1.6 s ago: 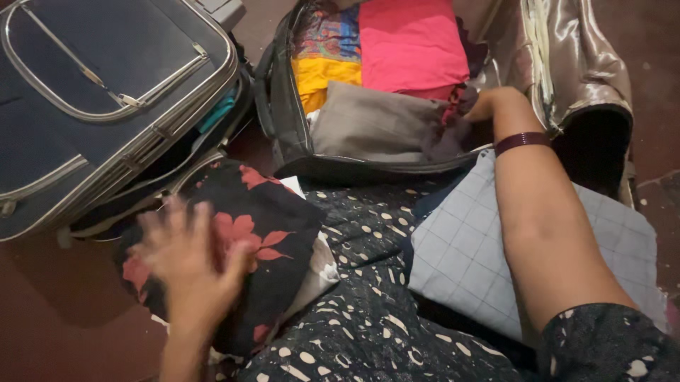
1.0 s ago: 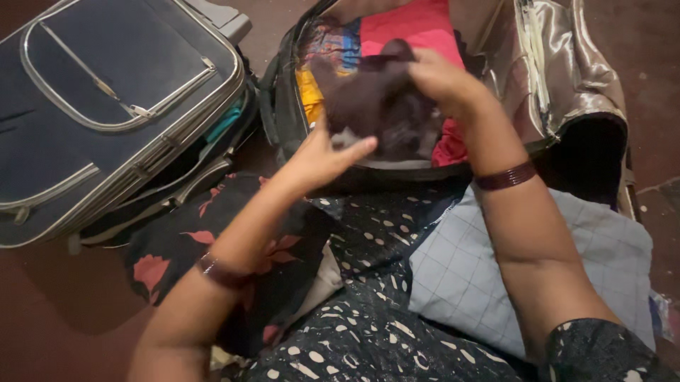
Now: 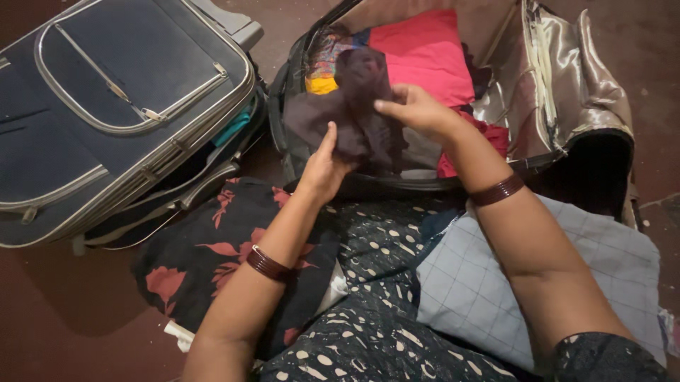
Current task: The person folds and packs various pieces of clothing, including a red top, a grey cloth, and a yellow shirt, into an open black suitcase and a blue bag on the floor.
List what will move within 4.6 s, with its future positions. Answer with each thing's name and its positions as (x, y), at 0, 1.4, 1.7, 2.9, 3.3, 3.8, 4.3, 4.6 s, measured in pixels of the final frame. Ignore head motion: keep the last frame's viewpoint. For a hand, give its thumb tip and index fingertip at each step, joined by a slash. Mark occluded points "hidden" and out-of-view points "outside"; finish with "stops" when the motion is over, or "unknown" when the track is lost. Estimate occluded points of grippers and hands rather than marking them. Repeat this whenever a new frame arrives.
dark purple-brown garment: (351, 111) (276, 247) (226, 236) stops
red top: (480, 143) (458, 154) (463, 148) (410, 106) (386, 98) (350, 136) (361, 123) (363, 122)
left hand: (335, 131)/(348, 126) (278, 245)/(256, 212) (237, 247)/(235, 223) (383, 141)/(384, 152) (340, 113)/(358, 115) (317, 117)/(346, 93) (341, 126)/(321, 89) (321, 116)/(336, 104)
right hand: (377, 109)/(368, 102) (459, 134)/(472, 129) (476, 128)/(485, 123) (416, 141)/(408, 100) (389, 97)/(382, 90) (362, 101)/(360, 85) (383, 104)/(370, 109) (397, 99)/(385, 99)

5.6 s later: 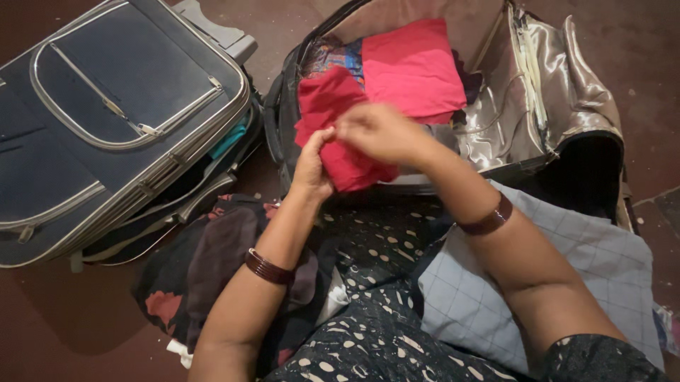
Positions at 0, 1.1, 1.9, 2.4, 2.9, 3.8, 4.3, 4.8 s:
red top: (342, 133) (219, 274) (229, 293) (242, 287) stops
grey folded cloth: (438, 140) (438, 140) (438, 140) (384, 152) (388, 140) (402, 132) (386, 130) (375, 86)
left hand: (332, 127)/(343, 124) (160, 212)/(173, 206) (284, 251)/(254, 222) (292, 239)/(260, 184) (356, 160)/(335, 145) (350, 154)/(333, 128) (314, 104)/(309, 92) (334, 111)/(368, 128)
right hand: (342, 139)/(344, 114) (284, 225)/(278, 191) (393, 146)/(395, 124) (389, 150)/(394, 121) (393, 112)/(397, 99) (375, 160)/(382, 132) (360, 163)/(359, 121) (386, 108)/(371, 69)

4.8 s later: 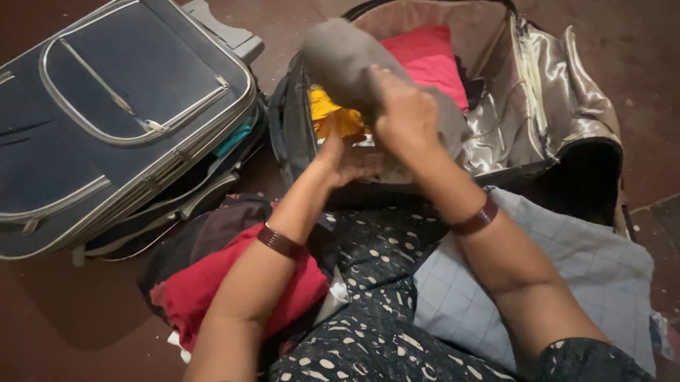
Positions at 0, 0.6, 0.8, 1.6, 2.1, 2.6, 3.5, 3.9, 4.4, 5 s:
grey folded cloth: (377, 90) (340, 122) (322, 124) (305, 116) (272, 116) (208, 291) (232, 290) stops
white patterned cloth: hidden hidden hidden hidden hidden (384, 156) (372, 163) (369, 164) (366, 164) (363, 112)
left hand: (336, 115)/(369, 132) (285, 121)/(339, 108) (277, 119)/(331, 105) (261, 105)/(319, 94) (112, 76)/(206, 77) (87, 356)/(80, 322) (320, 162)/(317, 155) (327, 157)/(329, 151) (345, 160)/(344, 164) (327, 114)/(350, 127)
right hand: (388, 112)/(374, 74) (318, 153)/(312, 104) (397, 94)/(418, 71) (396, 80)/(362, 96) (373, 97)/(349, 103) (277, 232)/(261, 225) (367, 147)/(363, 141) (377, 165)/(385, 144) (371, 156)/(366, 148) (399, 91)/(379, 86)

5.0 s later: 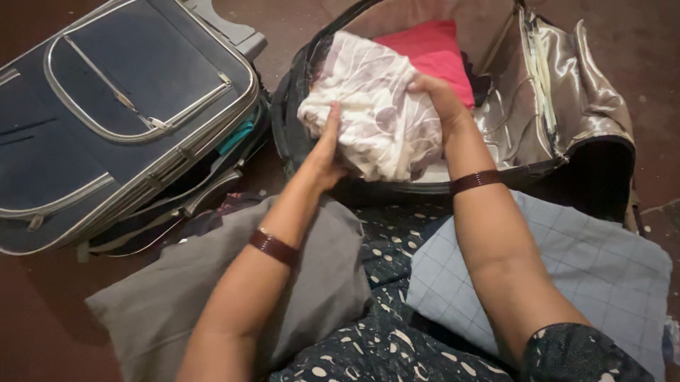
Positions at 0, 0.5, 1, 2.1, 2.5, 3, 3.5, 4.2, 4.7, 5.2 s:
white patterned cloth: (372, 106) (361, 129) (374, 118) (354, 125) (362, 126) (362, 132) (366, 125) (311, 113) (326, 119) (318, 114)
left hand: (335, 108)/(358, 122) (344, 118)/(355, 121) (329, 127)/(329, 121) (335, 126)/(341, 131) (334, 133)/(342, 127) (338, 124)/(347, 123) (335, 129)/(334, 124) (306, 125)/(317, 99) (286, 113)/(305, 86) (285, 105)/(294, 77)
right hand: (411, 85)/(390, 80) (358, 141)/(355, 115) (420, 81)/(411, 90) (355, 147)/(338, 137) (379, 103)/(379, 126) (369, 106)/(363, 124) (376, 102)/(379, 107) (310, 186)/(296, 116) (400, 52)/(390, 62) (384, 92)/(371, 94)

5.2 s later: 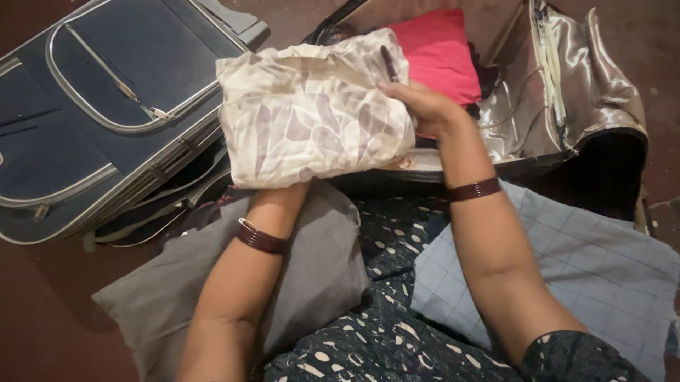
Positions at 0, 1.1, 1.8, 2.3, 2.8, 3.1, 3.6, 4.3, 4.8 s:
white patterned cloth: (316, 111) (206, 317) (208, 299) stops
bright pink garment: (438, 55) (438, 55) (438, 55) (438, 55) (376, 89) (371, 94) (317, 130) (323, 113) (350, 139)
left hand: (281, 103)/(291, 75) (123, 290)/(68, 218) (348, 118)/(359, 129) (337, 112)/(350, 121) (343, 113)/(353, 122) (351, 112)/(358, 121) (345, 117)/(343, 111) (330, 103)/(334, 80) (343, 113)/(332, 104)
right hand: (384, 87)/(371, 89) (263, 269)/(256, 218) (393, 100)/(392, 95) (404, 93)/(404, 113) (420, 82)/(411, 75) (416, 73)/(403, 69) (372, 145)/(365, 162) (366, 90)/(358, 85) (465, 61)/(411, 36)

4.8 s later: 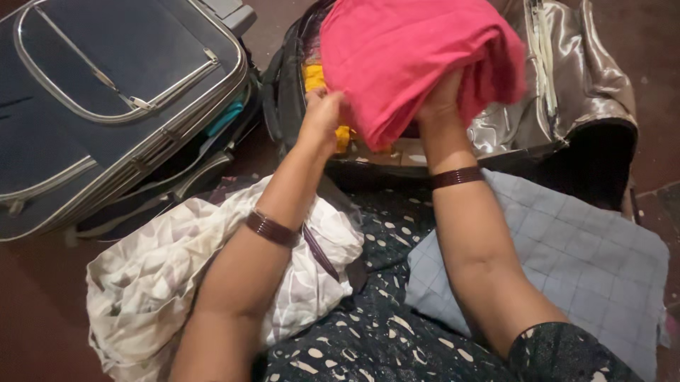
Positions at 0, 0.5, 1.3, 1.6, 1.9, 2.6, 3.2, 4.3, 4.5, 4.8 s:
bright pink garment: (414, 62) (366, 73) (369, 100) (364, 97) (338, 73) (354, 61) (351, 88) (223, 291) (220, 276) (219, 269)
left hand: (344, 93)/(332, 84) (283, 65)/(325, 43) (341, 83)/(359, 84) (321, 83)/(348, 78) (288, 70)/(313, 54) (217, 49)/(282, 14) (309, 92)/(316, 75) (294, 204)/(264, 135) (305, 176)/(286, 141) (307, 188)/(287, 166)
right hand: (473, 39)/(418, 12) (354, 92)/(349, 60) (337, 105)/(332, 95) (352, 119)/(346, 102) (407, 61)/(404, 77) (418, 50)/(405, 35) (396, 65)/(374, 62) (253, 245)/(235, 188) (276, 213)/(252, 179) (338, 107)/(344, 92)

